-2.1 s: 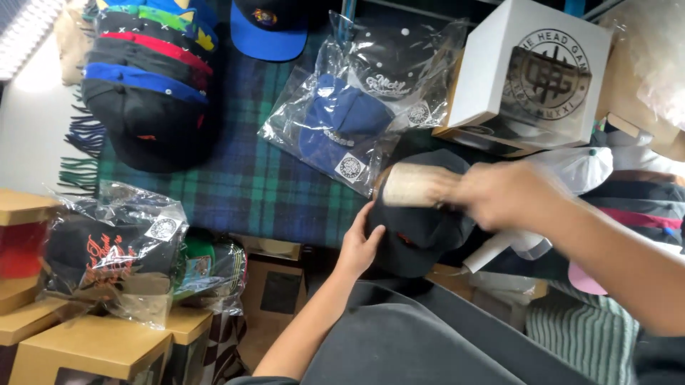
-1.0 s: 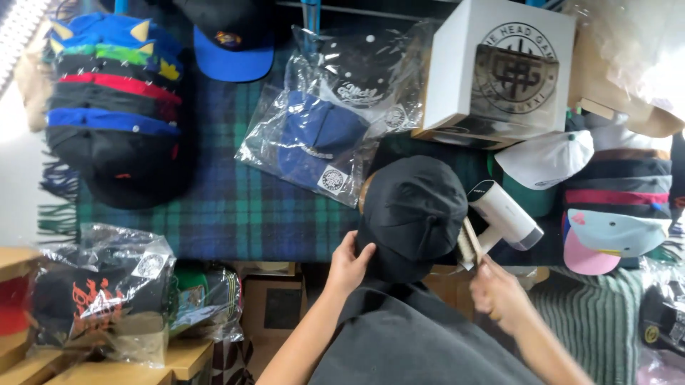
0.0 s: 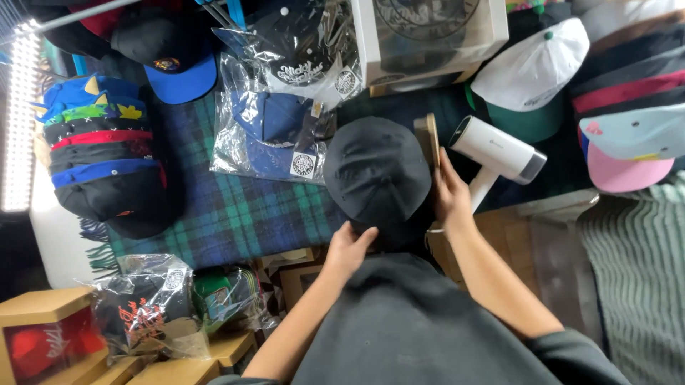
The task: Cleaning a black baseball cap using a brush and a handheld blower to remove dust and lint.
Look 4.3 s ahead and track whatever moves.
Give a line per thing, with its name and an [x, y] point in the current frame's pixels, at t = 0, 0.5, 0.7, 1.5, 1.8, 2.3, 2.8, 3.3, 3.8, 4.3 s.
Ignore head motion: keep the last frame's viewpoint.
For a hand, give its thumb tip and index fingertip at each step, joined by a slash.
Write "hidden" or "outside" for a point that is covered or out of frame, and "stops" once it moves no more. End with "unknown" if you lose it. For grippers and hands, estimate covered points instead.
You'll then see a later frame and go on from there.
black baseball cap: [379, 180] [378, 180] [380, 181] [384, 180] [376, 170] [376, 168] [373, 173] [384, 180] [378, 185] [374, 210]
wooden brush: [432, 148] [422, 236] [389, 294] [468, 313] hidden [540, 301] [599, 218] [483, 270] [277, 189] [196, 254]
left hand: [373, 230]/[366, 223] [380, 229]/[376, 216] [382, 233]/[382, 216] [380, 237]/[381, 227] [400, 234]/[388, 247] [396, 232]/[399, 232] [396, 235]/[386, 245] [392, 235]/[362, 237] [346, 231]/[343, 220] [342, 236]/[349, 232]
right hand: [436, 179]/[442, 157] [433, 216]/[441, 193] [427, 237]/[435, 213] [453, 295]/[464, 270] [424, 209]/[442, 189] [425, 189]/[438, 166] [436, 181]/[436, 153] [460, 284]/[461, 257] [435, 161]/[428, 147] [354, 185]/[366, 187]

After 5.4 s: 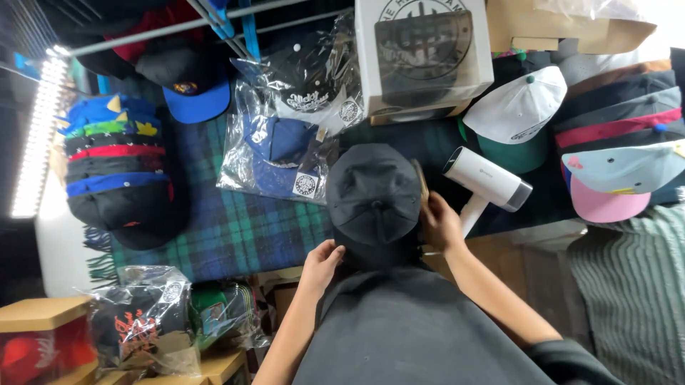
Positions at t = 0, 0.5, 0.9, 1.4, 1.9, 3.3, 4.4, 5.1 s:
black baseball cap: [375, 203] [372, 202] [393, 201] [387, 205] [390, 203] [378, 204] stops
wooden brush: [422, 187] [505, 156] stops
white handheld blower: [486, 183] [489, 182] [488, 174] [456, 176] [470, 172] [446, 122] [470, 199] [479, 179]
left hand: [342, 248]/[346, 248] [343, 246]/[341, 239] [376, 191]/[362, 166] [375, 187]/[370, 160] [372, 186]/[371, 159] [338, 187]/[336, 163] [343, 230]/[340, 217] [360, 238]/[358, 237]
right hand: [419, 204]/[424, 193] [463, 216]/[478, 219] [469, 206]/[482, 200] [457, 225]/[468, 204] [468, 221]/[473, 198] [459, 176]/[465, 145] [465, 233]/[468, 221] [469, 228]/[478, 209]

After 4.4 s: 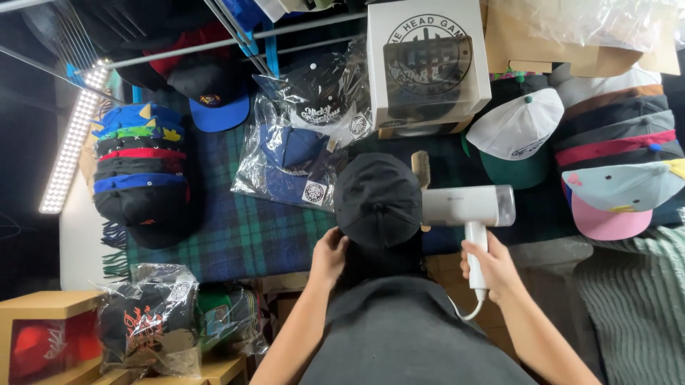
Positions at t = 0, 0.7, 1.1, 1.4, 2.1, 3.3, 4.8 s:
black baseball cap: [378, 209] [380, 212] [381, 201] [407, 189] [402, 193] [402, 207] [382, 211]
white handheld blower: [469, 210] [476, 189] [470, 217] [469, 194] [461, 238] [463, 227] [443, 158]
left hand: [347, 237]/[344, 225] [363, 246]/[361, 245] [402, 252]/[401, 260] [411, 207]/[415, 199] [392, 188]/[393, 161] [391, 191]/[391, 163] [369, 253]/[365, 255]
right hand: [464, 242]/[468, 231] [467, 237]/[477, 219] [461, 253]/[463, 248] [461, 232]/[463, 225] [447, 273]/[452, 268] [434, 261]/[441, 255] [457, 201]/[472, 190]

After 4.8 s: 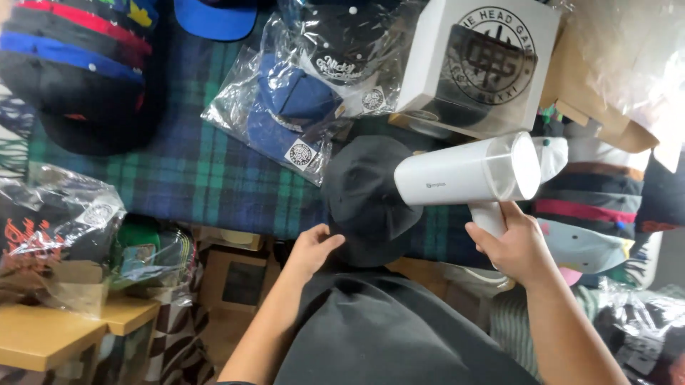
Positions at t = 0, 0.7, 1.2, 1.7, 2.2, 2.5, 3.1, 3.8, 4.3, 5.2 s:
black baseball cap: [370, 201] [371, 203] [382, 217] [391, 198] [370, 200] [371, 200] [377, 198] [377, 203] [372, 203] [386, 194]
white handheld blower: [469, 174] [384, 122] [279, 205] [281, 195] [310, 112] [336, 100] [446, 111] [472, 139] [471, 218] [484, 212]
left hand: [343, 240]/[338, 240] [340, 243]/[331, 228] [343, 246]/[337, 229] [346, 244]/[346, 229] [332, 244]/[340, 235] [331, 245]/[337, 234] [335, 241]/[325, 226] [340, 234]/[340, 224] [335, 235]/[333, 224] [395, 249]/[388, 254]
right hand: [468, 223]/[483, 216] [418, 176]/[421, 141] [315, 197]/[304, 186] [303, 184]/[296, 166] [333, 109]/[334, 102] [369, 112]/[374, 109] [464, 167]/[470, 134] [471, 199]/[485, 169] [454, 255]/[456, 245] [457, 247]/[461, 234]

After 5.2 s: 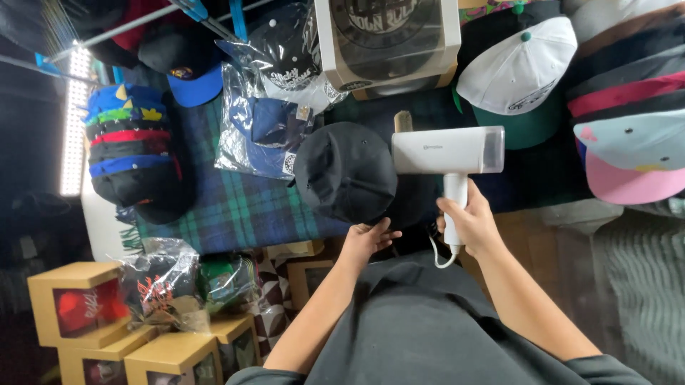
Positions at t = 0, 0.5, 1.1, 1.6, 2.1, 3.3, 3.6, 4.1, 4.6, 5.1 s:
black baseball cap: [351, 174] [352, 173] [355, 176] [355, 172] [355, 171] [350, 186] [348, 183] [341, 184] stops
wooden brush: [404, 123] [404, 123] [404, 123] [404, 123] [404, 123] [406, 145] [439, 157] [411, 184] [406, 167] [392, 139]
white handheld blower: [448, 154] [443, 203] [414, 245] [432, 234] [450, 189] [481, 170] stops
left hand: [390, 221]/[390, 228] [387, 225]/[392, 230] [357, 231]/[364, 226] [364, 221]/[367, 221] [365, 221]/[369, 224] [330, 219]/[307, 195] [294, 197]/[286, 179] [291, 171]/[294, 150] [285, 174]/[292, 153] [282, 177]/[290, 156]
right hand: [440, 200]/[445, 184] [427, 242]/[433, 230] [381, 275]/[395, 260] [397, 267]/[428, 258] [422, 233]/[448, 213] [405, 183]/[403, 162] [440, 193]/[444, 161] [416, 210]/[420, 188] [419, 184]/[419, 165] [415, 157]/[407, 138]

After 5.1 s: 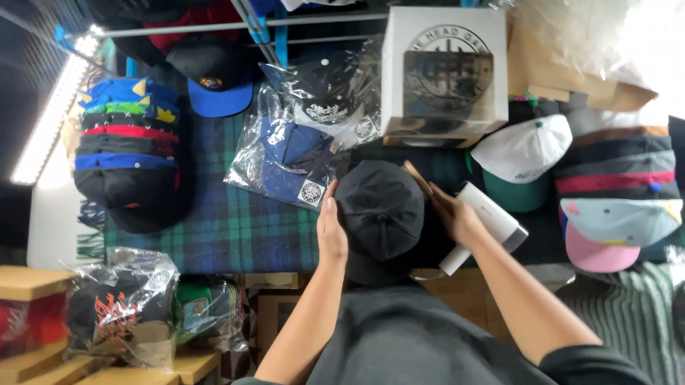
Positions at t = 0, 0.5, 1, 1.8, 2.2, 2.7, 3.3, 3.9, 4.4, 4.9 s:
black baseball cap: [379, 219] [381, 218] [396, 220] [395, 222] [385, 219] [385, 216] [390, 224] [379, 224] stops
wooden brush: [422, 182] [389, 158] [358, 170] [312, 196] [335, 167] [456, 199] [385, 165] [398, 172] [371, 230] [437, 252]
left hand: [329, 200]/[336, 181] [328, 216]/[329, 196] [353, 258]/[347, 248] [347, 263]/[350, 255] [344, 260]/[337, 273] [349, 258]/[341, 269] [347, 260]/[348, 258] [349, 259]/[350, 259] [351, 258]/[350, 254] [355, 257]/[349, 256]
right hand: [437, 202]/[432, 184] [412, 175]/[411, 168] [390, 180]/[370, 173] [317, 184]/[327, 182] [346, 162]/[342, 159] [480, 224]/[476, 214] [410, 191]/[405, 180] [417, 197]/[428, 199] [403, 242]/[406, 249] [440, 276]/[441, 250]

